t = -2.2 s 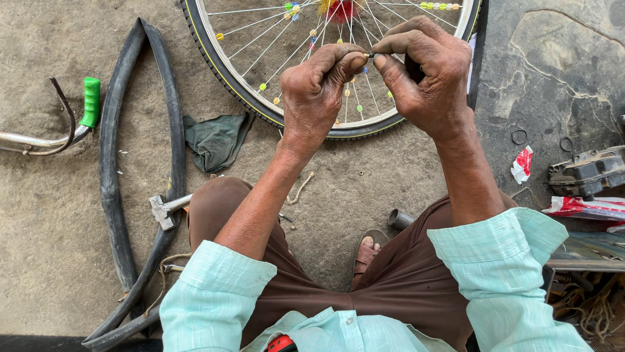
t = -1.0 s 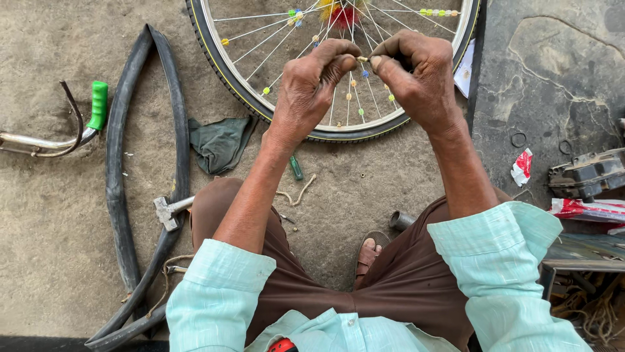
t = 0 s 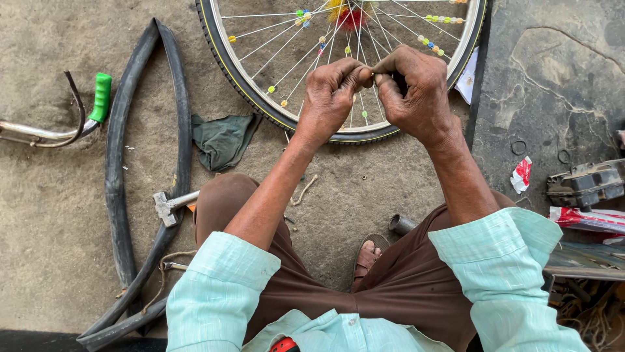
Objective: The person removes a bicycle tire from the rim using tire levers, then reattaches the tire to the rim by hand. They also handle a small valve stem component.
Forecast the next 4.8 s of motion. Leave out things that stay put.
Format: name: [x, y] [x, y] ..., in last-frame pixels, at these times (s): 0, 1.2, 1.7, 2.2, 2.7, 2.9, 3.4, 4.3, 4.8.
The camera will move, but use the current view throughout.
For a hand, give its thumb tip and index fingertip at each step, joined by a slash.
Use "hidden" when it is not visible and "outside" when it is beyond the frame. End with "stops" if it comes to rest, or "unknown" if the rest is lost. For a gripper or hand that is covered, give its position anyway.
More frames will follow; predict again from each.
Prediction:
small brass valve stem with black rubber sleeve: [373, 74] [377, 44] [374, 52] [371, 56] [370, 51] [375, 48] stops
left hand: [369, 71]/[372, 77] [372, 42]/[368, 49] [369, 43]/[367, 55] [367, 45]/[365, 59] [369, 40]/[362, 59] [371, 44]/[366, 53] [369, 47]/[369, 49] [365, 38]/[365, 57] [370, 35]/[366, 53]
right hand: [381, 73]/[383, 74] [384, 44]/[384, 43] [381, 53]/[383, 53] [378, 55]/[377, 59] [382, 49]/[378, 54] [387, 46]/[385, 51] [385, 48]/[383, 50] [378, 46]/[378, 49] [385, 43]/[381, 46]

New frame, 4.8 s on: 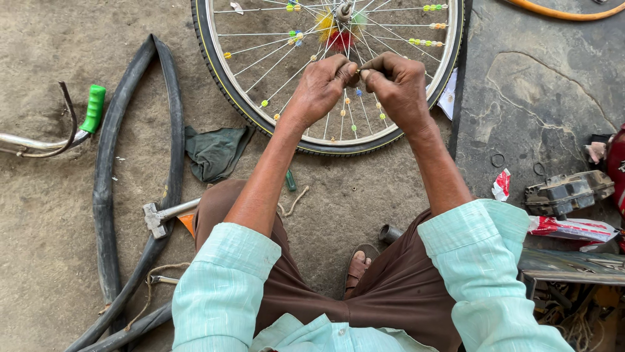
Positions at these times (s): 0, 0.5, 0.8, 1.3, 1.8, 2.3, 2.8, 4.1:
small brass valve stem with black rubber sleeve: [358, 71] [359, 72] [364, 69] [376, 44] [374, 30] [373, 47] [375, 48] hidden
left hand: [354, 63]/[351, 80] [358, 62]/[354, 74] [362, 63]/[357, 75] [366, 37]/[364, 43] [365, 22]/[361, 28] [370, 29]/[364, 42] [369, 35]/[359, 47] outside
right hand: [368, 71]/[365, 74] [370, 72]/[367, 72] [372, 70]/[370, 70] [385, 49]/[386, 43] [383, 41]/[384, 34] [382, 52]/[387, 48] [386, 57]/[391, 57] [457, 30]/[458, 12]

